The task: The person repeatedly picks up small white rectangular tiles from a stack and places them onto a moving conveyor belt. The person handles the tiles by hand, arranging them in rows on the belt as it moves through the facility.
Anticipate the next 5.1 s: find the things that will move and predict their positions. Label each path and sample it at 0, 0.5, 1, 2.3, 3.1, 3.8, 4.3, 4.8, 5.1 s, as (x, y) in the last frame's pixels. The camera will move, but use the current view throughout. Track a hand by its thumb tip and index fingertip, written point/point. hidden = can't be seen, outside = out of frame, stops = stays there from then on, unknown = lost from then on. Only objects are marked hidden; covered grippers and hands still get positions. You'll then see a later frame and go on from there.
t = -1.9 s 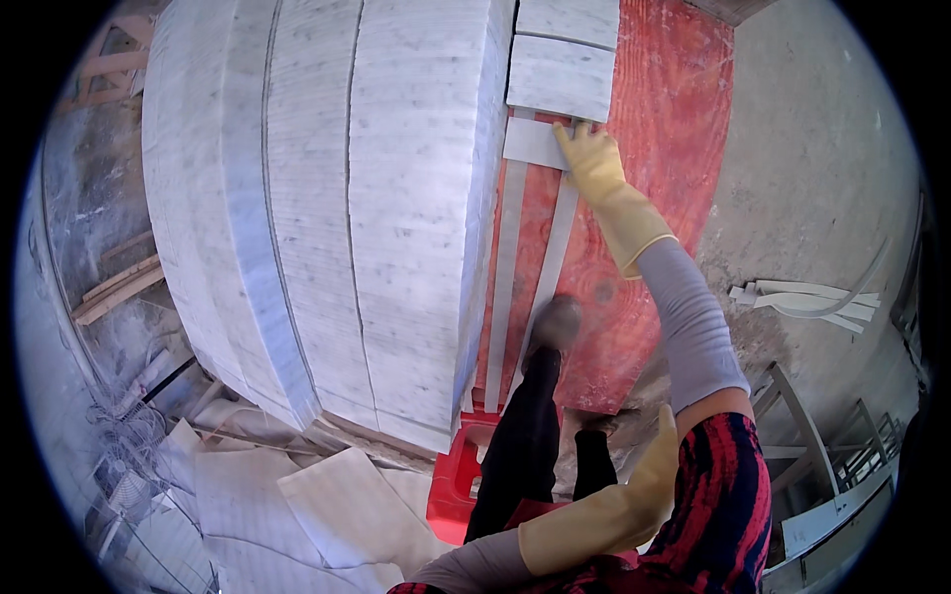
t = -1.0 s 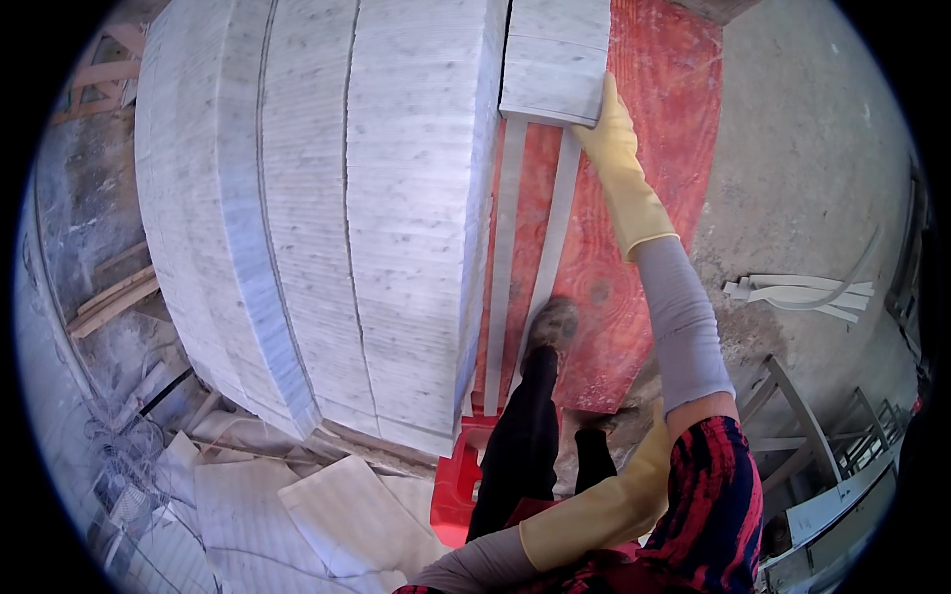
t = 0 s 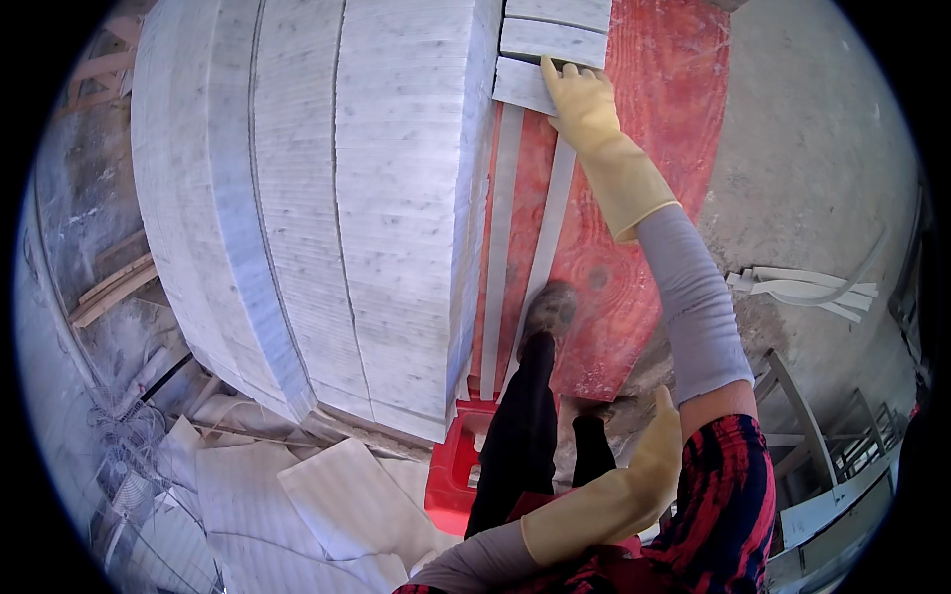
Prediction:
stack of small white marble tiles: (535, 86) (578, 189) (663, 434) outside outside outside outside (692, 589) outside
small white marble tile: hidden hidden hidden hidden outside (706, 585) (734, 558) stops
right hand: (559, 114)/(550, 58) (583, 233)/(606, 173) (655, 454)/(675, 433) outside outside (712, 591)/(711, 578) (735, 566)/(735, 552) stops

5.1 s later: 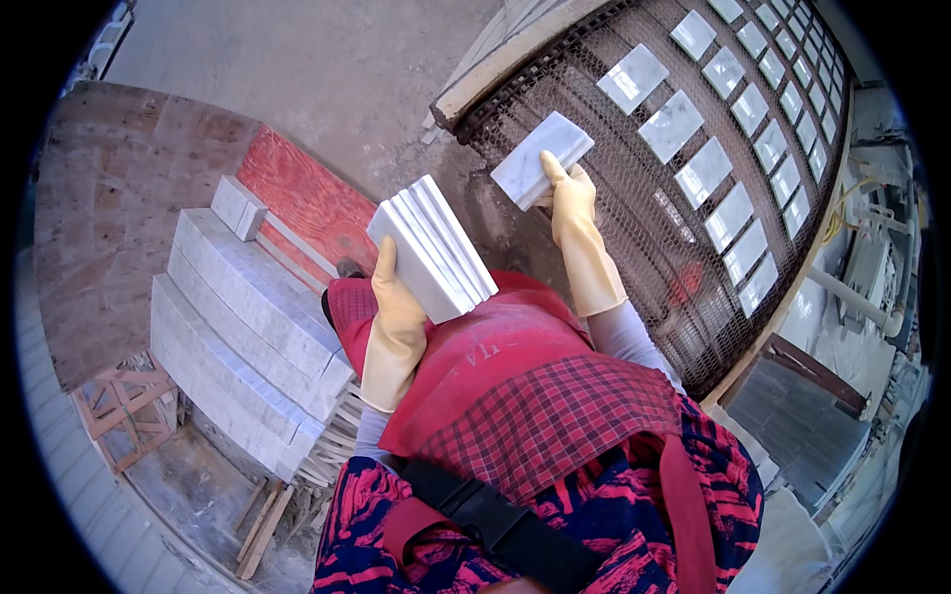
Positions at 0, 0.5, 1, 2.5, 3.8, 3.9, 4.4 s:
stack of small white marble tiles: (432, 248) (436, 252) (451, 249) (511, 234) (580, 262) (588, 265) (575, 250)
small white marble tile: hidden (580, 179) (583, 204) (597, 192) stops
small white marble tile: hidden hidden hidden (644, 256) (698, 297) stops
small white marble tile: hidden hidden hidden (645, 262) (676, 308) stops
left hand: (382, 240)/(423, 220) (385, 247)/(424, 224) (395, 239)/(439, 218) (485, 205)/(517, 204) (578, 231)/(594, 237) (589, 233)/(604, 240) (582, 240)/(588, 220)
right hand: (547, 154)/(544, 161) (585, 167)/(579, 175) (598, 202)/(588, 209) (643, 245)/(635, 244) (662, 308)/(646, 301) (646, 304)/(625, 294) (699, 298)/(686, 294)

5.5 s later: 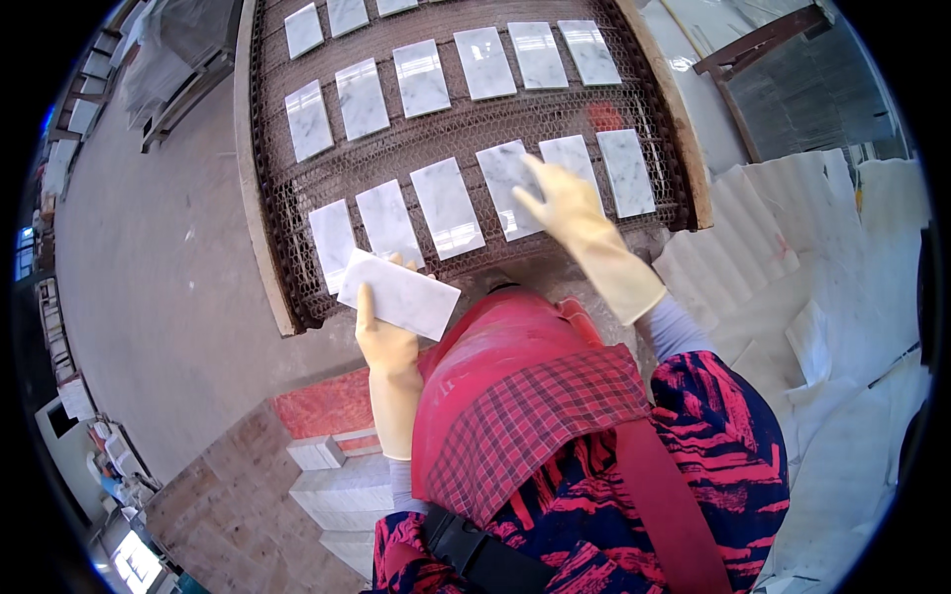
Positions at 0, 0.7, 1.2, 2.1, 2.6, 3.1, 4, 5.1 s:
stack of small white marble tiles: (398, 294) (395, 302) (375, 311) (356, 301) (367, 309) (374, 325) (401, 347) (399, 354)
left hand: (384, 289)/(380, 264) (371, 297)/(379, 272) (342, 315)/(355, 281) (378, 321)/(374, 296) (388, 327)/(380, 304) (395, 342)/(392, 322) (421, 360)/(420, 338) (421, 368)/(418, 341)
right hand: (520, 196)/(528, 160) (506, 201)/(515, 164) (394, 316)/(390, 304) (360, 300)/(365, 302) (371, 306)/(381, 315) (379, 321)/(386, 330) (404, 350)/(418, 349) (401, 360)/(417, 359)

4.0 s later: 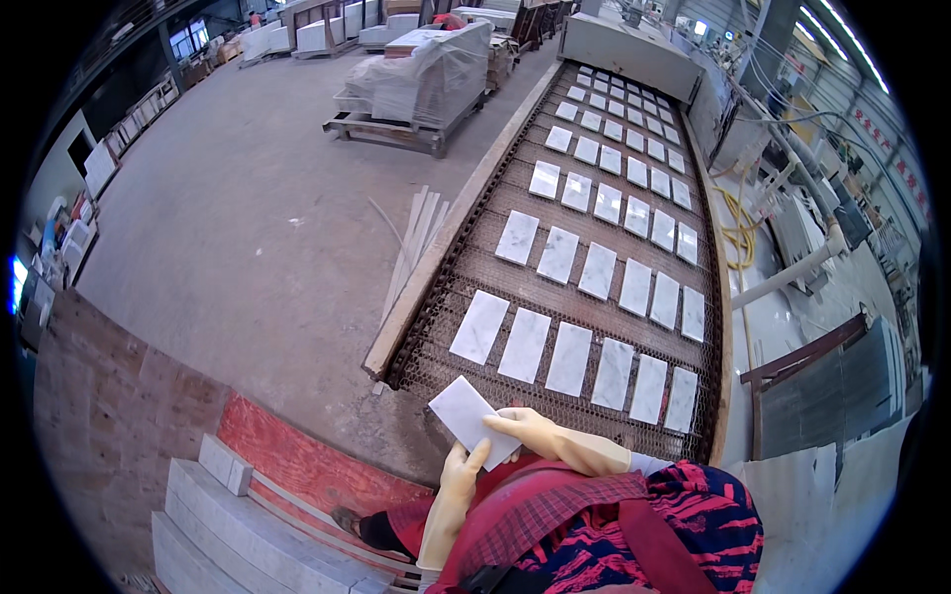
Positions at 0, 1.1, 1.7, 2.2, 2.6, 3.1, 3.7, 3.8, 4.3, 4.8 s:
left hand: (482, 440)/(484, 429) (483, 444)/(483, 429) (480, 452)/(482, 439) (479, 457)/(481, 445) (480, 458)/(482, 446) (477, 459)/(479, 447) (442, 442)/(438, 423) (404, 421)/(393, 393) (630, 436)/(715, 329) (646, 418)/(711, 347)
right hand: (487, 420)/(484, 433) (485, 422)/(484, 435) (483, 431)/(480, 441) (483, 436)/(480, 448) (483, 437)/(481, 448) (481, 438)/(479, 449) (493, 422)/(486, 434) (500, 412)/(491, 424) (522, 392)/(507, 406) (545, 404)/(530, 419)

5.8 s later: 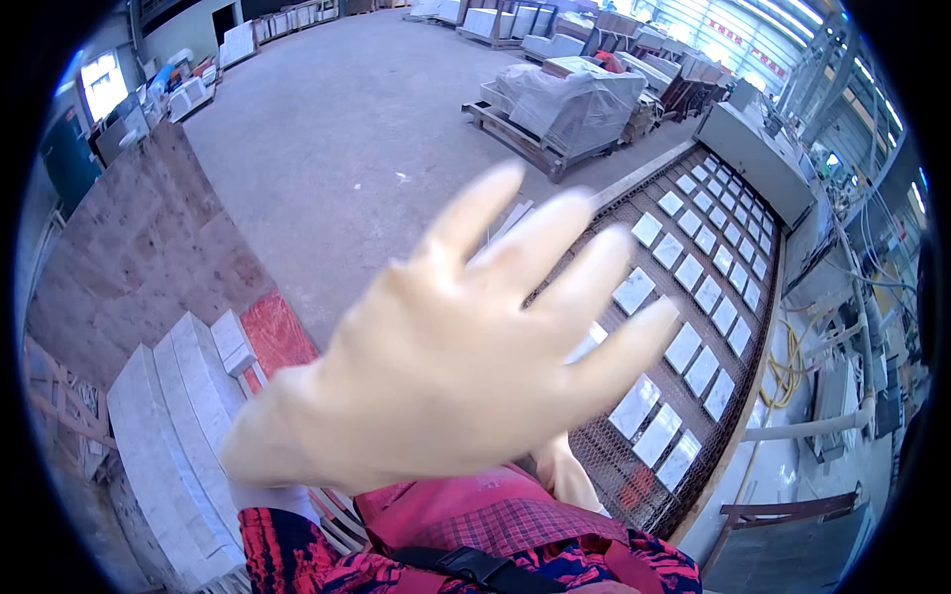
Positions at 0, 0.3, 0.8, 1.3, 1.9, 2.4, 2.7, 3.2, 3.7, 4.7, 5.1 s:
stack of small white marble tiles: hidden (522, 401) (526, 415) (519, 413) (502, 408) (499, 418) (499, 401) (482, 384) (480, 383) (505, 376) (505, 376)
left hand: (572, 362)/(646, 310) (490, 421)/(511, 387) (477, 449)/(475, 413) (506, 451)/(509, 444) (488, 435)/(491, 437) (488, 440)/(489, 440) (479, 424)/(484, 423) (452, 392)/(466, 391) (448, 393)/(457, 391) (423, 425)/(424, 419) (367, 448)/(368, 449)
right hand: (545, 395)/(525, 400) (537, 404)/(518, 408) (541, 414)/(521, 420) (535, 417)/(515, 424) (513, 415)/(498, 428) (508, 426)/(497, 442) (504, 412)/(494, 424) (495, 413)/(484, 416) (495, 439)/(483, 439) (447, 436)/(437, 438) (363, 413)/(365, 413)

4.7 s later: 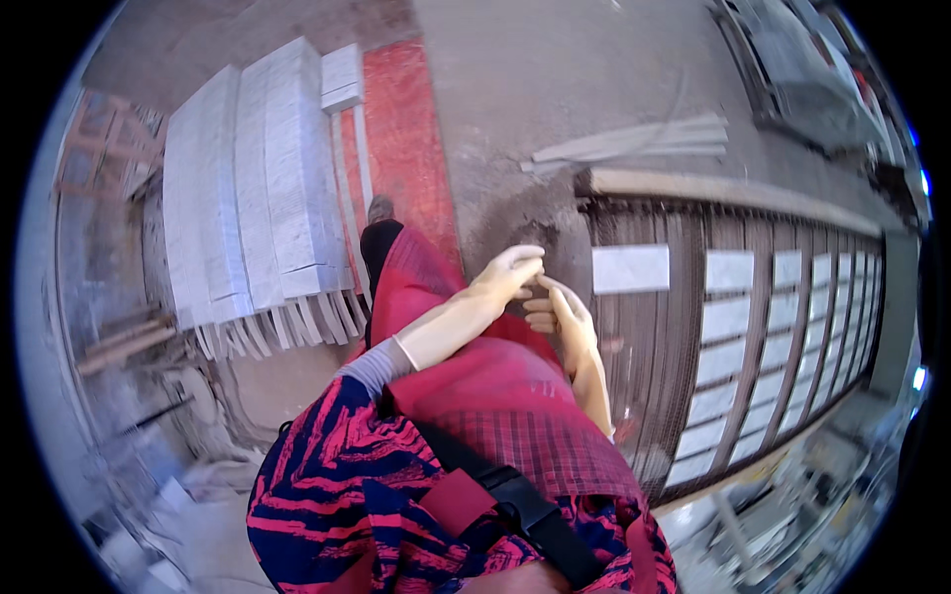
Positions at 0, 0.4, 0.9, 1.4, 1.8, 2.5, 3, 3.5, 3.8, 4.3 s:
stack of small white marble tiles: (342, 97) (342, 97) (342, 97) (337, 113) (342, 122) (466, 252) (512, 256) (598, 324) (572, 292) (574, 289)
small white marble tile: hidden hidden hidden hidden hidden hidden hidden hidden (650, 336) (648, 316)
few small white marble tiles: hidden hidden hidden hidden hidden hidden hidden hidden (660, 359) (657, 337)
left hand: (538, 260)/(540, 252) (453, 238)/(453, 239) (434, 150)/(440, 155) (417, 118)/(425, 125) (429, 151)/(429, 161) (431, 206)/(434, 215) (500, 256)/(514, 256) (578, 308)/(587, 304) (555, 265)/(574, 283) (556, 268)/(575, 272)
right hand: (555, 291)/(540, 282) (476, 203)/(477, 202) (361, 116)/(363, 90) (354, 116)/(344, 102) (357, 133)/(357, 117) (464, 263)/(474, 267) (500, 284)/(537, 275) (615, 335)/(609, 323) (673, 347)/(660, 339) (669, 327)/(658, 323)

